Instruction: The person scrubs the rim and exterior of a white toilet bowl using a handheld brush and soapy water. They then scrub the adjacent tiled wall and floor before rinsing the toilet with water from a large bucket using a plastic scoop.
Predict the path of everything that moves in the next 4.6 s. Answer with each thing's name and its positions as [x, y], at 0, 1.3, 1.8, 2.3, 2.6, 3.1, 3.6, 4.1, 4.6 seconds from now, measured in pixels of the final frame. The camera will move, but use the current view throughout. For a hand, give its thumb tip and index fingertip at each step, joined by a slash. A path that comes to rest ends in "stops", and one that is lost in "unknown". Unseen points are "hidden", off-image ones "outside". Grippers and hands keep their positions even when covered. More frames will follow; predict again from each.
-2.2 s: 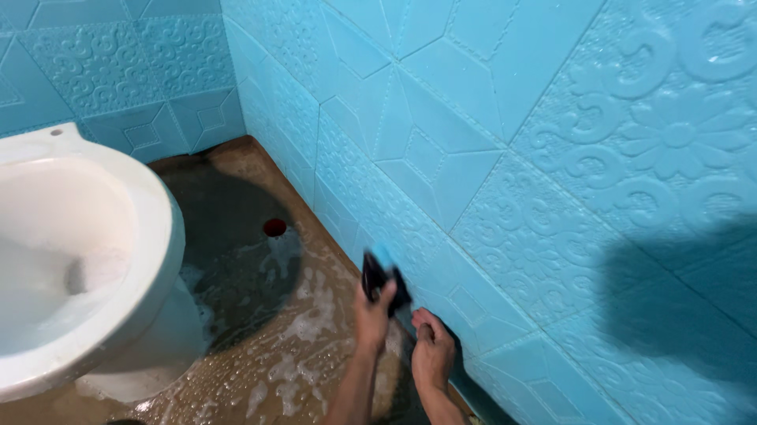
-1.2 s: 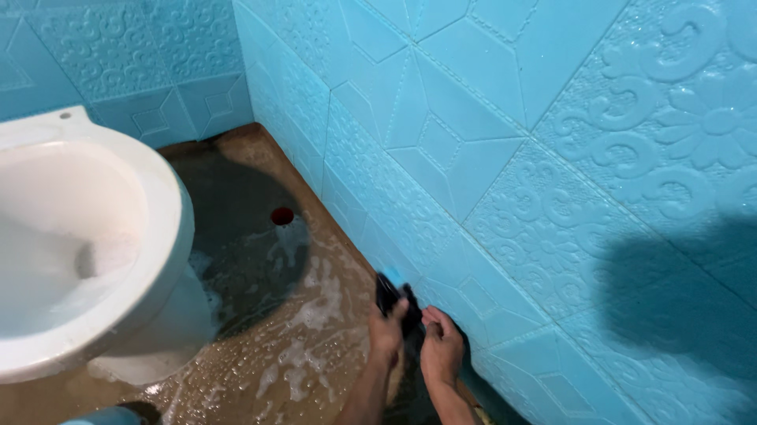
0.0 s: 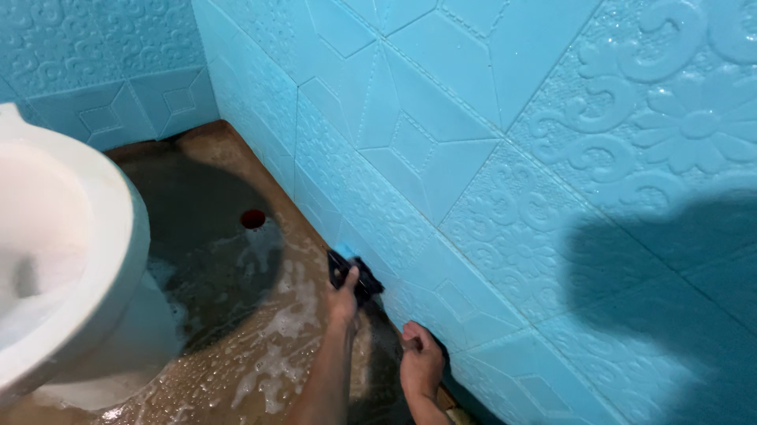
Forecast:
black scrub brush with blue bristles: [352, 272] [392, 303] [396, 297] [402, 299] [441, 332] [424, 321] [432, 328] [390, 292] [392, 287]
left hand: [359, 278]/[356, 275] [404, 314]/[385, 294] [408, 312]/[390, 288] [412, 311]/[395, 288] [438, 347]/[429, 317] [423, 336]/[416, 308] [432, 345]/[422, 313] [400, 304]/[381, 284] [402, 297]/[385, 279]
right hand: [416, 338]/[412, 331] [418, 343]/[412, 337] [423, 347]/[416, 341] [431, 349]/[426, 342] [443, 348]/[436, 346] [439, 349]/[433, 337] [438, 348]/[430, 347] [425, 322]/[419, 311] [427, 329]/[422, 317]

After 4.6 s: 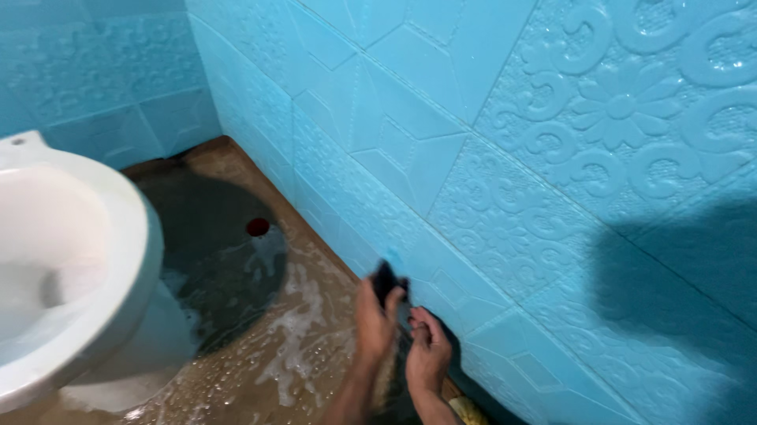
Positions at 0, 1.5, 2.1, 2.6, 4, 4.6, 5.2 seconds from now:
black scrub brush with blue bristles: [388, 281] [374, 309] [360, 280] [366, 298] [405, 302] [372, 274] [370, 271]
left hand: [398, 290]/[381, 274] [376, 299]/[363, 300] [364, 277]/[357, 277] [370, 292]/[354, 291] [411, 309]/[393, 289] [379, 282]/[368, 265] [377, 276]/[362, 267]
right hand: [424, 320]/[420, 309] [416, 333]/[415, 324] [418, 337]/[413, 329] [423, 338]/[415, 334] [420, 337]/[416, 336] [423, 343]/[418, 338] [421, 334]/[415, 328]

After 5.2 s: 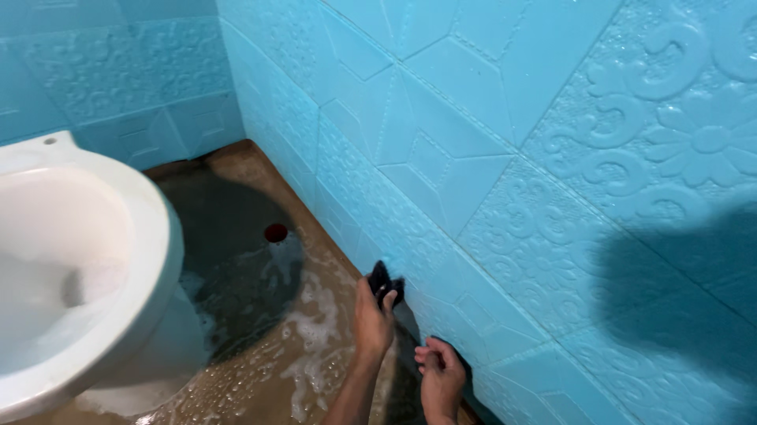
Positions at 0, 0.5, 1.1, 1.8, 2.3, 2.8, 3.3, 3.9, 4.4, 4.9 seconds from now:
black scrub brush with blue bristles: [384, 284] [362, 339] [311, 373] outside outside outside stops
left hand: [392, 290]/[377, 280] [371, 339]/[355, 344] [280, 385]/[289, 396] outside outside outside outside outside outside unknown
right hand: [433, 351]/[426, 344] [381, 350]/[386, 344] [307, 396]/[336, 367] outside/[256, 406] outside/[234, 420] outside outside outside unknown

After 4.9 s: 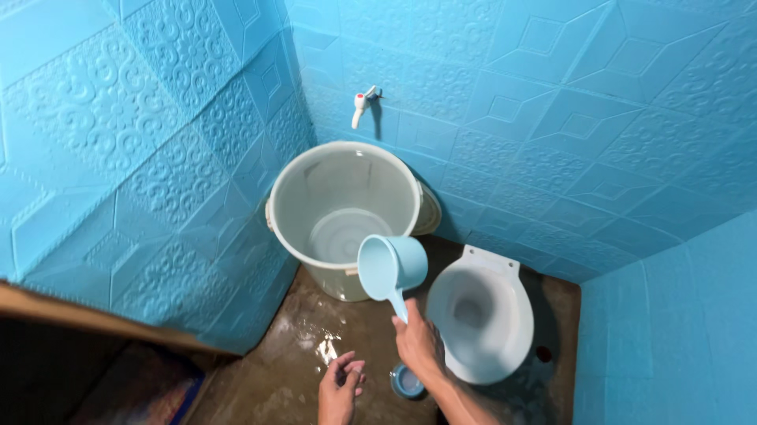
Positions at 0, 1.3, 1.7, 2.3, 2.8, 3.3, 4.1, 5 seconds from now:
light blue plastic water scoop: [390, 267] [341, 237] [357, 242] [402, 291] [438, 352] [459, 411] outside outside
left hand: [355, 370]/[351, 356] [314, 297]/[310, 282] [332, 265]/[331, 266] [382, 300]/[380, 290] [415, 367]/[410, 349] [446, 420]/[435, 393] outside/[434, 412] outside
right hand: [396, 320]/[404, 313] [354, 265]/[351, 269] [375, 286]/[373, 286] [441, 347]/[432, 343] [476, 378]/[469, 394] outside outside outside

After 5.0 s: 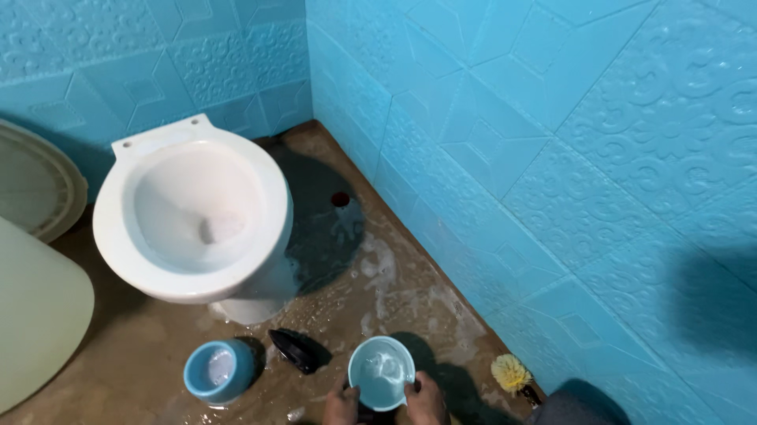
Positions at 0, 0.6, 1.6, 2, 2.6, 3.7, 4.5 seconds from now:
light blue plastic water scoop: [382, 373] [402, 362] [457, 327] [462, 302] [364, 373] outside outside
left hand: [362, 388]/[353, 363] [387, 365]/[373, 338] [411, 300]/[419, 304] [410, 303]/[419, 300] [344, 380]/[337, 364] outside [263, 405]/[233, 371]
right hand: [403, 381]/[409, 378] [442, 301]/[426, 295] [481, 333]/[484, 349] [481, 316]/[488, 328] [388, 382]/[396, 385] outside [297, 370]/[299, 334]

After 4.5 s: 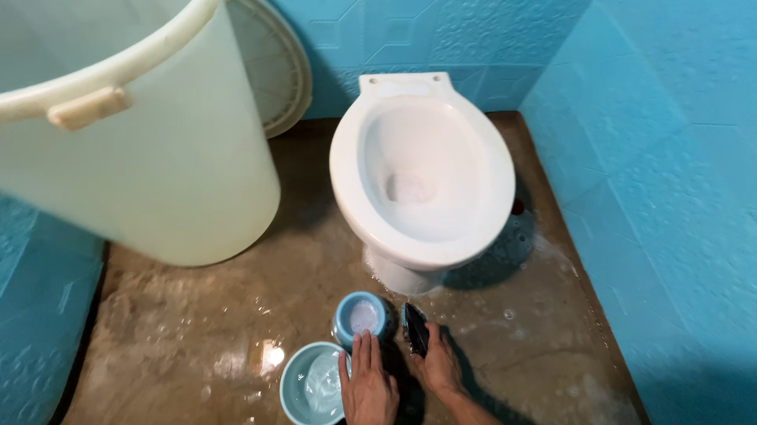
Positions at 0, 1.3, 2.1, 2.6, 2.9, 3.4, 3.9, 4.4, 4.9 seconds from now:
black scrub brush with blue bristles: [415, 331] [362, 313] [468, 308] [475, 299] [453, 319] [437, 320] [426, 289] [420, 281] [416, 300]
left hand: [387, 378]/[370, 331] [374, 368]/[358, 334] [416, 381]/[417, 349] [401, 381]/[406, 350] [402, 381]/[409, 347] [415, 383]/[411, 348] [405, 378]/[407, 345] [408, 367]/[406, 340] [407, 361]/[403, 333]
right hand: [416, 356]/[428, 323] [373, 328]/[371, 310] [471, 327]/[475, 306] [477, 318]/[480, 296] [465, 331]/[459, 310] [452, 339]/[437, 304] [457, 298]/[430, 277] [452, 297]/[421, 274] [443, 307]/[418, 284]

